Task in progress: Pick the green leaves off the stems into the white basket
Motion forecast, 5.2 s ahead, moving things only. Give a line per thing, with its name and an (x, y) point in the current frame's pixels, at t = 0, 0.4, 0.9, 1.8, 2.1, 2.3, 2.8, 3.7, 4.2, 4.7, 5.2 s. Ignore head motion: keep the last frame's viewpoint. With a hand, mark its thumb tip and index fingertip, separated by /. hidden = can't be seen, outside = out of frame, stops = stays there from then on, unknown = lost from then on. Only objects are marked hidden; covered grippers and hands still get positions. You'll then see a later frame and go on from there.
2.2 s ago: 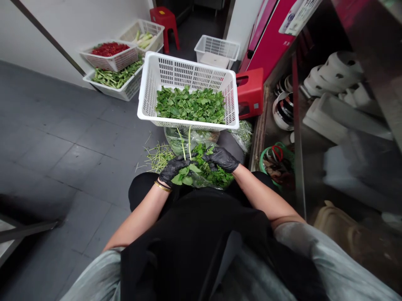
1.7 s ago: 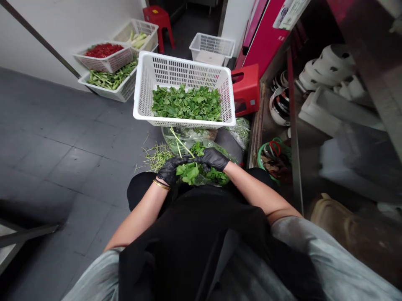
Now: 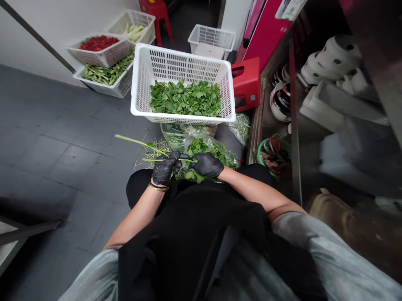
bunch of leafy green stems: (160, 153) (152, 151) (145, 150) (157, 151) (143, 142) hidden hidden hidden hidden hidden hidden
bunch of leafy green stems: hidden hidden hidden hidden hidden hidden hidden (198, 148) (193, 156) (188, 166) (191, 168)
left hand: (179, 152)/(182, 156) (165, 146)/(170, 151) (163, 145)/(166, 148) (171, 151)/(177, 148) (156, 144)/(160, 143) (148, 141)/(156, 144) (159, 141)/(166, 139) (196, 156)/(195, 152) unknown

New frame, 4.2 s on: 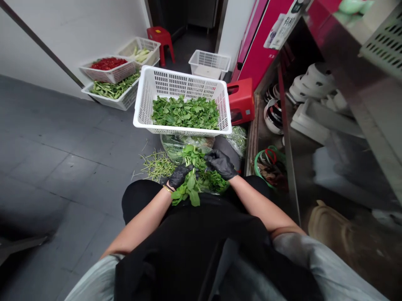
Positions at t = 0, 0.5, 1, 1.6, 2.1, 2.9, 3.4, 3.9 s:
bunch of leafy green stems: (191, 166) (185, 176) (188, 179) (168, 162) (173, 144) (172, 149) (171, 152) (172, 155)
right hand: (201, 160)/(202, 159) (208, 152)/(209, 153) (188, 165)/(189, 160) (196, 100)/(199, 96) (187, 130)/(187, 130) (191, 110)/(192, 116) (191, 107)/(197, 106) (192, 115)/(194, 111)

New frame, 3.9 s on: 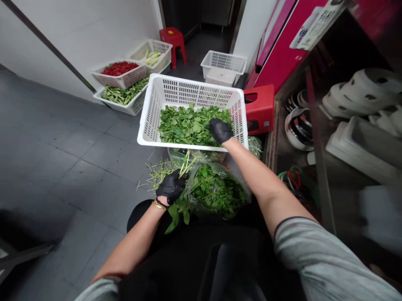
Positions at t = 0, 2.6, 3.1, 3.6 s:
bunch of leafy green stems: (180, 184) (172, 188) (175, 189) (170, 194)
right hand: (205, 134)/(207, 128) (198, 180)/(198, 179) (197, 181)/(201, 182) (193, 184)/(192, 179)

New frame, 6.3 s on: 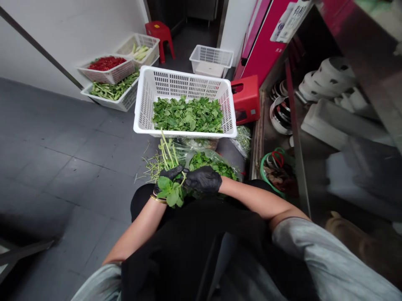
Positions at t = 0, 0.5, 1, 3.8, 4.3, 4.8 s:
bunch of leafy green stems: (171, 173) (161, 170) (144, 169) (168, 174) (163, 193) (147, 173)
left hand: (181, 165)/(181, 169) (172, 160)/(173, 160) (155, 157)/(156, 160) (161, 171)/(165, 170) (165, 183)/(169, 191) (155, 169)/(161, 170)
right hand: (188, 185)/(191, 187) (178, 170)/(185, 172) unknown

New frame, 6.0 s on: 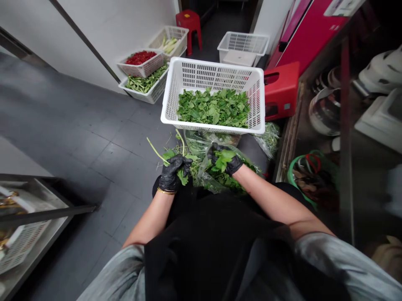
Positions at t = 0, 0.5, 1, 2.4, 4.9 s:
bunch of leafy green stems: (175, 161) (169, 163) (177, 157) (198, 170) (181, 147)
left hand: (183, 161)/(187, 161) (184, 159)/(190, 158) (188, 155)/(192, 155) (193, 158)/(193, 159) (191, 149)/(193, 146)
right hand: (209, 145)/(208, 152) (200, 160)/(200, 163) (209, 145)/(207, 151) (199, 164)/(198, 166) (237, 142)/(238, 143)

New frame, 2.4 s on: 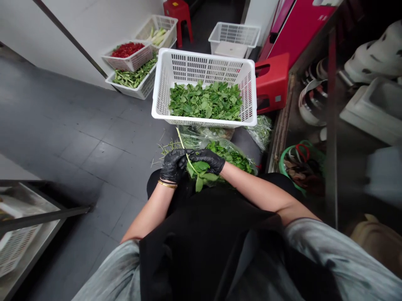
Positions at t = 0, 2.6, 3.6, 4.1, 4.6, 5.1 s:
bunch of leafy green stems: (192, 164) (174, 142) hidden hidden hidden hidden
left hand: (186, 152)/(186, 154) (184, 144)/(187, 141) (192, 161)/(193, 160) (188, 158)/(188, 158) (188, 155)/(189, 146) (192, 162)/(196, 152)
right hand: (193, 158)/(192, 160) (230, 135)/(231, 136) (207, 147)/(208, 144) (202, 143)/(202, 141) (196, 154)/(198, 151) (193, 170)/(190, 164)

